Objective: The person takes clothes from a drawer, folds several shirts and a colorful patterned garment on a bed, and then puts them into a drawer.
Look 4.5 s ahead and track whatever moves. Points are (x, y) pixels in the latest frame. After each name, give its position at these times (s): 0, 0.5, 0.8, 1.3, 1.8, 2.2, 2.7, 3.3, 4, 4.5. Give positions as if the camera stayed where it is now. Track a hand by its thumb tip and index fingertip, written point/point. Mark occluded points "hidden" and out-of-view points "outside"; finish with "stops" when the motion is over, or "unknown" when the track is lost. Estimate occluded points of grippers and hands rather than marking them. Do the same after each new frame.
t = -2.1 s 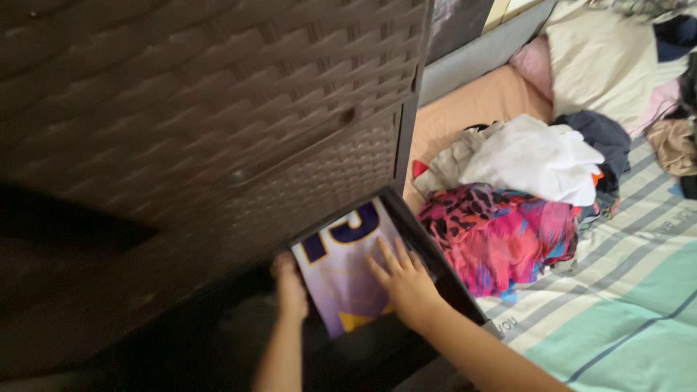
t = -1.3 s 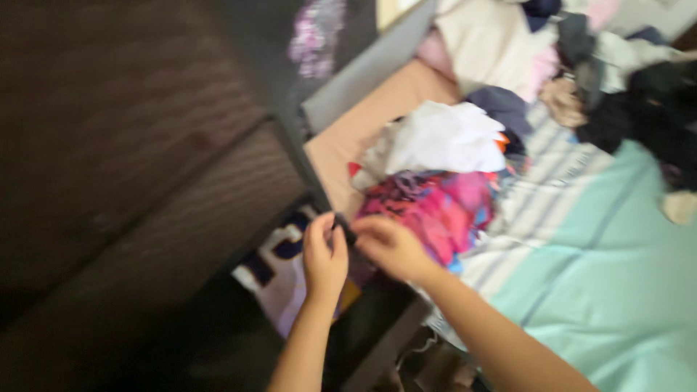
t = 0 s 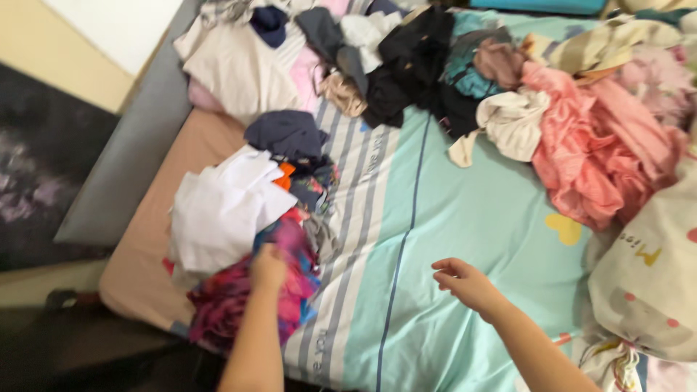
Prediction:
pink and blue leopard-print garment: (259, 289) (431, 200) (463, 202) (466, 235) (442, 203) (449, 225) (417, 228) (442, 235) (456, 261) (539, 160)
left hand: (282, 244)/(276, 246) (377, 171)/(396, 158) (399, 146)/(387, 136) (513, 176)/(502, 168) (326, 111)/(328, 106) (349, 162)/(340, 151) (474, 231)/(472, 217) (418, 226)/(416, 222) (510, 246)/(517, 220) (428, 50)/(435, 18)
right hand: (439, 274)/(435, 267) (488, 239)/(492, 230) (542, 202)/(533, 188) (512, 224)/(504, 204) (607, 201)/(591, 178) (558, 192)/(541, 190) (490, 226)/(476, 224) (542, 212)/(525, 210) (525, 247)/(514, 228) outside

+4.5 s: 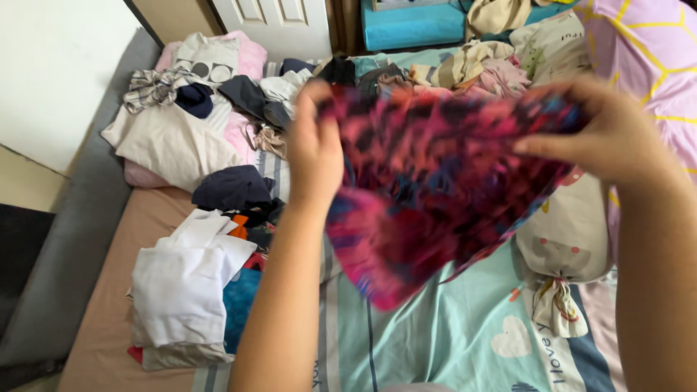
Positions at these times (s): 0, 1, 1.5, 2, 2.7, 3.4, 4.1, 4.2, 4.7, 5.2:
pink and blue leopard-print garment: (430, 180) (407, 243) (403, 240) (402, 251) (408, 238) (404, 235) (400, 245) (404, 245) (405, 264) (407, 253)
left hand: (328, 119)/(326, 97) (380, 213)/(360, 179) (391, 202)/(388, 190) (380, 228)/(384, 217) (343, 228)/(333, 229) (341, 213)/(332, 191) (286, 201)/(277, 200) (311, 209)/(298, 205) (415, 243)/(402, 225) (389, 279)/(398, 267)
right hand: (529, 147)/(528, 113) (448, 196)/(441, 176) (509, 178)/(495, 170) (458, 202)/(466, 172) (467, 196)/(458, 194) (468, 204)/(464, 193) (502, 169)/(506, 174) (489, 183)/(493, 182) (416, 238)/(411, 233) (469, 220)/(460, 213)

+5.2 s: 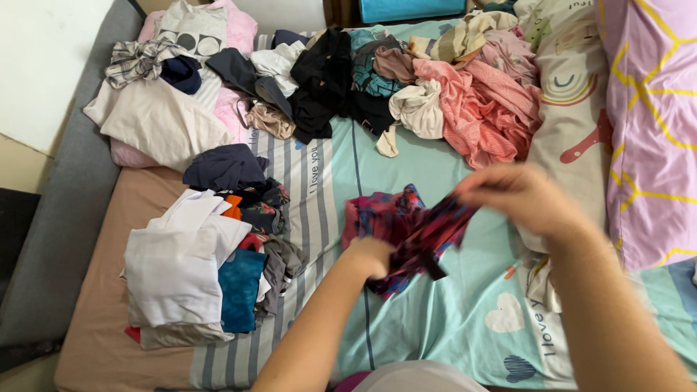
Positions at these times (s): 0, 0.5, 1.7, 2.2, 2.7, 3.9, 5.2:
pink and blue leopard-print garment: (405, 234) (441, 226) (395, 250) (426, 247) (397, 224) (402, 244) (427, 188)
left hand: (387, 260)/(396, 248) (333, 266)/(332, 268) (453, 271)/(466, 261) (373, 248)/(368, 243) (293, 192)/(278, 191) (383, 250)/(382, 233) (339, 236)/(341, 222)
right hand: (471, 200)/(462, 192) (668, 109)/(678, 102) (554, 184)/(570, 167) (588, 155)/(599, 154) (584, 156)/(584, 157) (485, 128)/(477, 126) (558, 93)/(528, 92)

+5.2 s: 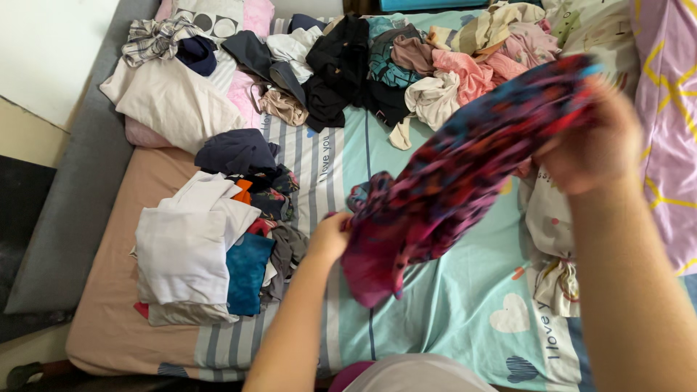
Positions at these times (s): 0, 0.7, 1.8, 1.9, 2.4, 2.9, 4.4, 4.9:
pink and blue leopard-print garment: (446, 183) (402, 225) (420, 243) (424, 248) (388, 219) (395, 252) (448, 206) (408, 97)
left hand: (352, 228)/(355, 215) (334, 173)/(335, 162) (427, 194)/(404, 127) (435, 188)/(417, 182) (222, 149)/(249, 138) (345, 225)/(349, 224) (346, 247)/(338, 237) (253, 59)/(227, 44)
right hand: (592, 89)/(560, 88) (475, 155)/(468, 143) (446, 188)/(435, 168) (449, 190)/(443, 171) (536, 161)/(532, 151) (466, 212)/(453, 215) (656, 106)/(653, 105) (693, 24)/(674, 28)

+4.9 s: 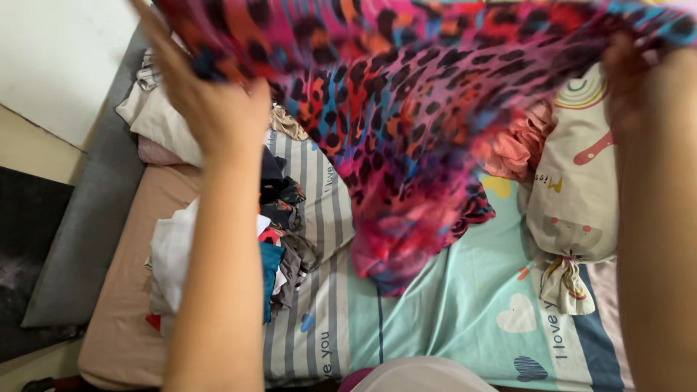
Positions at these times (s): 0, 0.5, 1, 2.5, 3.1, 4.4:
pink and blue leopard-print garment: (403, 114) (415, 218) (407, 212) (410, 217) (420, 222) (360, 179)
left hand: (261, 86)/(238, 74) (415, 181)/(391, 121) (396, 127)/(393, 119) (397, 216)/(395, 194) (413, 207)/(412, 191) (242, 140)/(239, 152)
right hand: (666, 36)/(649, 41) (434, 141)/(422, 130) (415, 174)/(428, 148) (418, 205)/(408, 201) (436, 196)/(428, 191) (472, 178)/(467, 173)

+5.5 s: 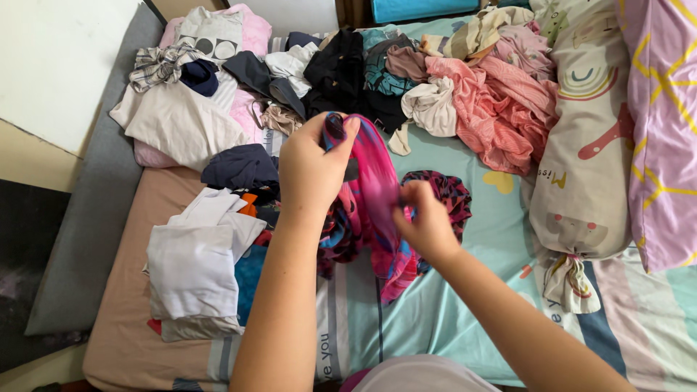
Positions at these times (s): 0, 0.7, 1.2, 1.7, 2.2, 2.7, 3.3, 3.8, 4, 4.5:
pink and blue leopard-print garment: (376, 212) (340, 166) (319, 193) (380, 232) (362, 192) (351, 164) (308, 184) (274, 216) (278, 219) (294, 213)
left hand: (355, 120)/(347, 128) (145, 100)/(138, 104) (36, 216)/(42, 220) (411, 225)/(385, 178) (300, 154)/(295, 135) (192, 139)/(201, 135) (195, 170)/(202, 164) (105, 223)/(111, 219) (137, 224)/(142, 224) (196, 207)/(199, 211)
right hand: (396, 208)/(404, 192) (490, 137)/(484, 115) (539, 136)/(539, 124) (446, 210)/(435, 198) (477, 197)/(472, 185) (517, 144)/(530, 139) (459, 90)/(456, 79) (454, 159)/(451, 156) (429, 165)/(426, 164) (397, 198)/(399, 197)

